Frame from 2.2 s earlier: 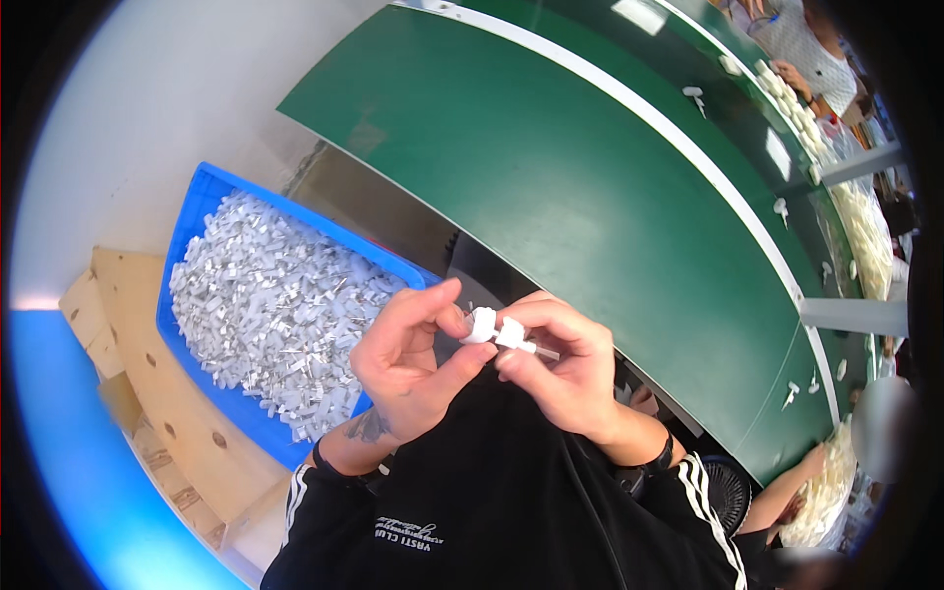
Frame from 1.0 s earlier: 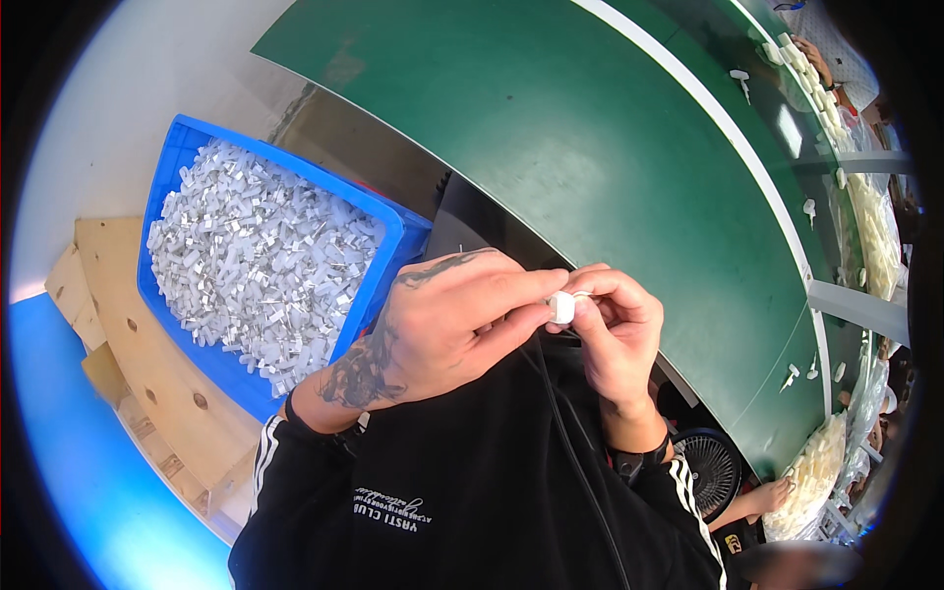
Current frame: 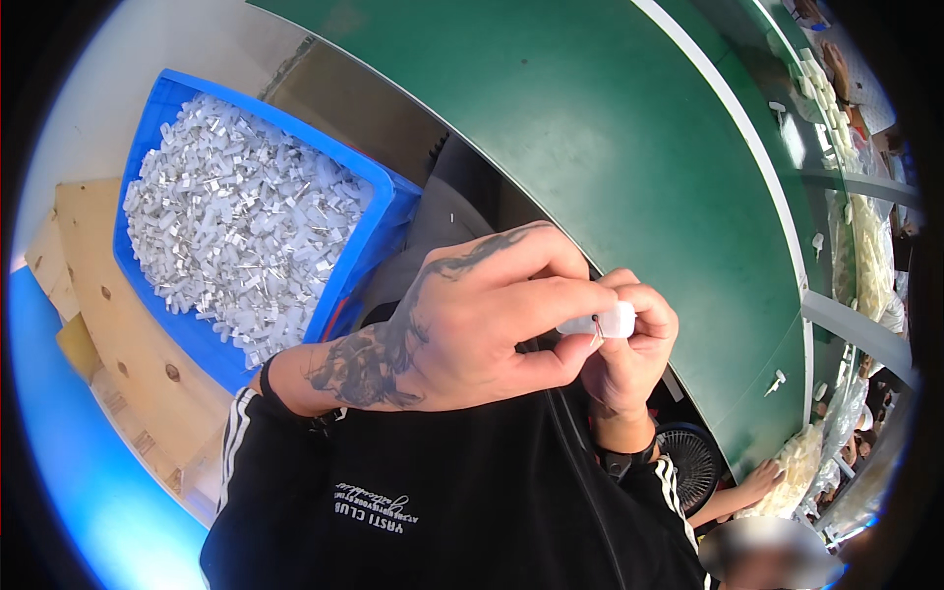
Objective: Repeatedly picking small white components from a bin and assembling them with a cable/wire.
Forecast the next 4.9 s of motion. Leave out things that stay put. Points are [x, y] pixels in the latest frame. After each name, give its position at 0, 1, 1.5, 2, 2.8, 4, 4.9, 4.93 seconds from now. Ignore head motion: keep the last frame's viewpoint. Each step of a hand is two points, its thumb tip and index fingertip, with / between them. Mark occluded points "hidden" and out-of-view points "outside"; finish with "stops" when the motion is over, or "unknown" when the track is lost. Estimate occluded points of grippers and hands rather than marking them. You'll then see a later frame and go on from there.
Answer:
small white plastic component with wires: [608, 320] [587, 316] [699, 5] outside stops
small white plastic component with wires: hidden hidden hidden hidden [548, 251] [620, 296] stops
left hand: [578, 328]/[609, 294] [571, 340]/[599, 306] [174, 240]/[155, 239] [148, 262]/[147, 264] [603, 331]/[600, 214] [601, 298]/[625, 291] [615, 340]/[625, 273] [614, 331]/[623, 270]
right hand: [599, 328]/[596, 307] [606, 326]/[601, 304] [711, 25]/[699, 21] [652, 127]/[647, 111] [617, 269]/[619, 249] [607, 319]/[625, 303] [624, 307]/[622, 294] [621, 302]/[617, 290]

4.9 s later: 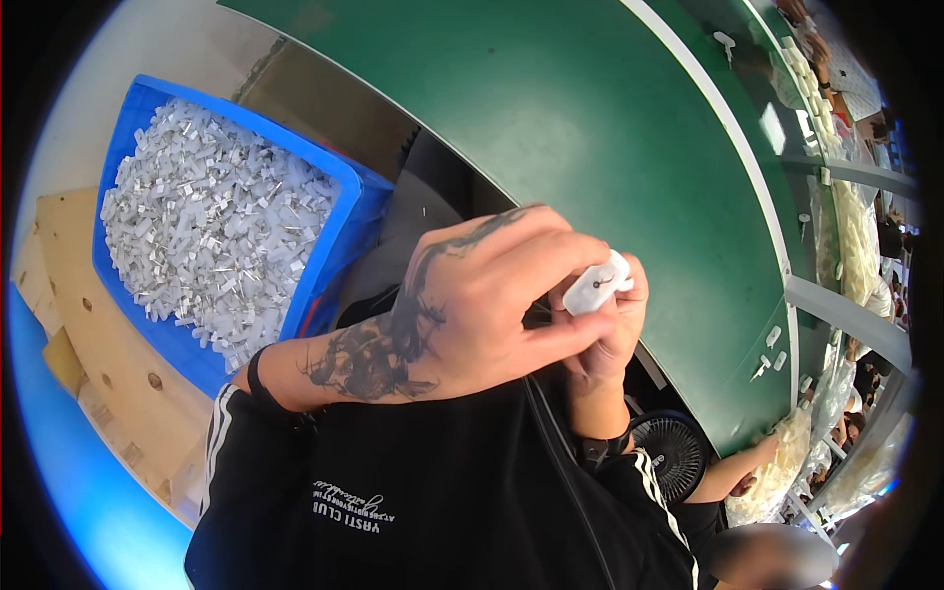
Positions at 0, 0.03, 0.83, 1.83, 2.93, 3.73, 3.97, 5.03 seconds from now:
small white plastic component with wires: [597, 283] [600, 283] [608, 304] outside stops
small white plastic component with wires: hidden hidden hidden hidden [444, 271] [515, 298] [524, 297] [565, 311]
left hand: [595, 323]/[603, 253] [593, 314]/[600, 250] [578, 299]/[611, 268] [153, 290]/[143, 288] [432, 272]/[418, 253] [511, 317]/[514, 272] [512, 321]/[523, 280] [550, 326]/[567, 278]
right hand: [603, 290]/[601, 277] [600, 285]/[596, 272] [617, 297]/[610, 279] [685, 10]/[676, 8] [483, 264]/[476, 259] [535, 283]/[504, 278] [542, 288]/[517, 273] [552, 310]/[562, 295]

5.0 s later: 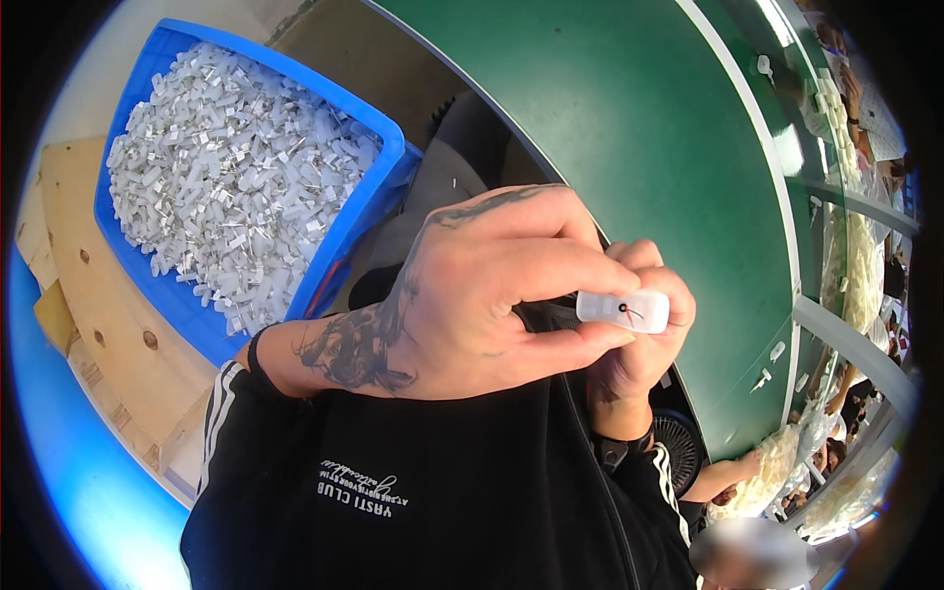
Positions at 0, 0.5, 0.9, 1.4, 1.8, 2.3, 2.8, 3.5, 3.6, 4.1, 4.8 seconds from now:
small white plastic component with wires: [624, 310] [623, 314] [629, 299] [575, 249] outside [803, 57] [803, 57] [803, 57] [803, 57] [803, 57] hidden
small white plastic component with wires: hidden hidden hidden hidden hidden hidden hidden [528, 220] [556, 225] [633, 281] [368, 205]
left hand: [604, 322]/[633, 278] [601, 324]/[626, 283] [610, 309]/[633, 268] [567, 272]/[572, 219] [192, 177]/[174, 175] [126, 238]/[116, 221] [125, 208]/[111, 207] [491, 240]/[499, 164] [499, 243]/[511, 185] [604, 301]/[622, 248] [605, 270]/[608, 218]
right hand: [601, 306]/[611, 291] [603, 315]/[605, 298] [607, 306]/[609, 289] [606, 256]/[581, 239] [731, 46]/[718, 37] [762, 74]/[752, 61] [748, 177]/[739, 146] [545, 237]/[536, 214] [566, 237]/[558, 222] [622, 282]/[618, 267] [633, 239]/[625, 231]

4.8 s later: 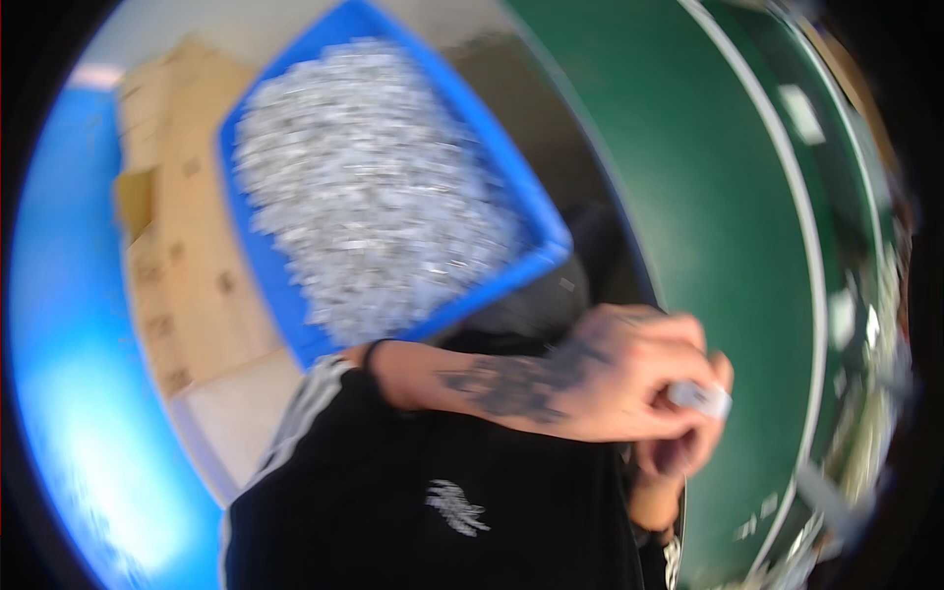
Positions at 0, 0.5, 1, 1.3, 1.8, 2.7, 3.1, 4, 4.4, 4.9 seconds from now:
small white plastic component with wires: [699, 398] [840, 198] [844, 395] stops
small white plastic component with wires: hidden hidden hidden [245, 154] [468, 317] [668, 416] [682, 437] [688, 444] [703, 435] [682, 430]
left hand: [690, 414]/[707, 383] [292, 136]/[282, 129] [270, 147]/[262, 142] [260, 150]/[251, 148] [445, 295]/[465, 281] [638, 445]/[664, 419] [662, 452]/[697, 415] [665, 463]/[709, 427] [660, 458]/[699, 433] [664, 446]/[695, 412]
right hand: [712, 398]/[703, 386] [843, 210]/[836, 202] [842, 278]/[840, 260] [818, 348]/[821, 319] [534, 368]/[524, 304] [670, 414]/[665, 400] [687, 441]/[681, 421] [684, 444]/[673, 427] [683, 444]/[676, 422] [680, 445]/[676, 419]

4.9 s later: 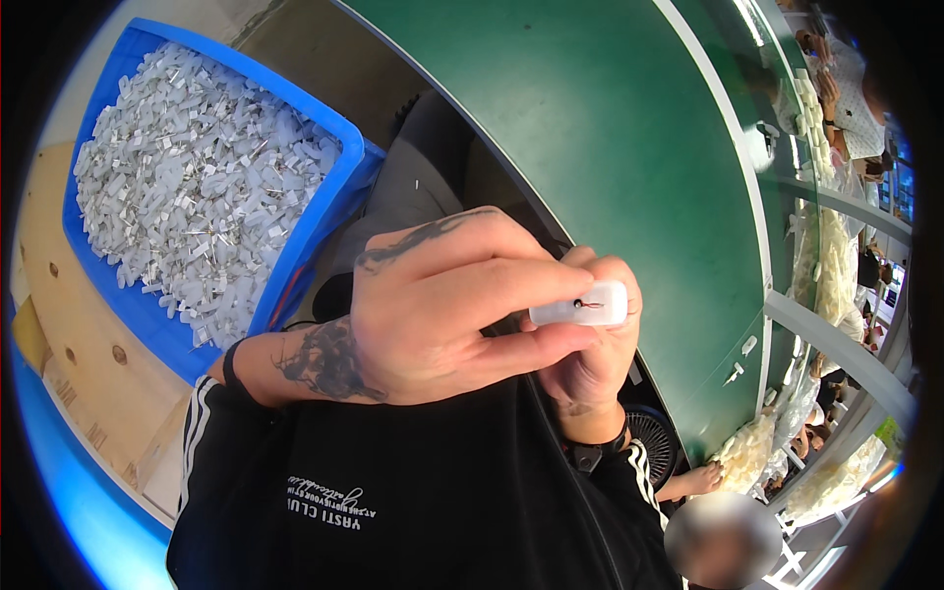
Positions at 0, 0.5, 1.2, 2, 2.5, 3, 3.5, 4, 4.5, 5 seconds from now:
small white plastic component with wires: [581, 304] [593, 252] [733, 62] [757, 86] [757, 86] [757, 86] [761, 107] [789, 195] [670, 376] [664, 390]
left hand: [563, 333]/[579, 275] [556, 342]/[570, 245] [52, 195]/[44, 184] [143, 153]/[141, 144] [143, 193]/[132, 179] [173, 199]/[160, 182] [187, 217]/[177, 191] [552, 258]/[616, 165] [628, 387]/[680, 362] [615, 386]/[655, 366]
right hand: [584, 326]/[573, 291] [606, 259]/[602, 239] [753, 80]/[748, 77] [671, 290]/[677, 266] [650, 283]/[656, 271] [646, 284]/[649, 271] [761, 123]/[769, 123] [762, 201]/[781, 210] [615, 355]/[630, 337] [617, 377]/[608, 357]

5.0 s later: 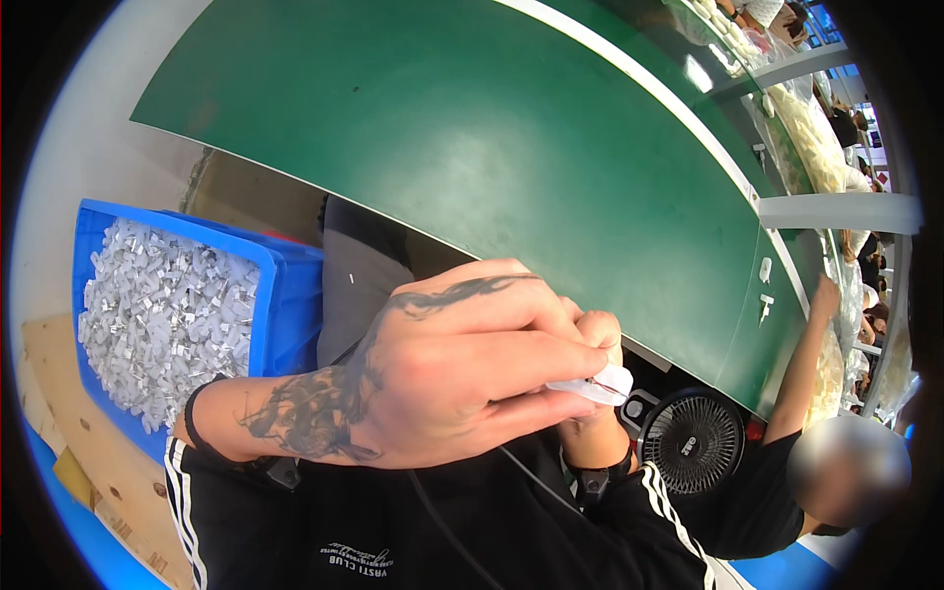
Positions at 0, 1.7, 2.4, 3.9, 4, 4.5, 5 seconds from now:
small white plastic component with wires: hidden hidden hidden [247, 314] [300, 313] [389, 320] [403, 334]
left hand: [566, 398]/[592, 357] [154, 314]/[150, 300] [152, 305]/[150, 292] [238, 349]/[230, 312] [299, 356]/[275, 322] [375, 350]/[363, 316] [400, 362]/[393, 300]
right hand: [574, 385]/[561, 367] [757, 191]/[745, 155] [683, 257]/[671, 225] [344, 409]/[314, 357] [332, 390]/[322, 348] [416, 357]/[416, 354] [441, 344]/[450, 330]

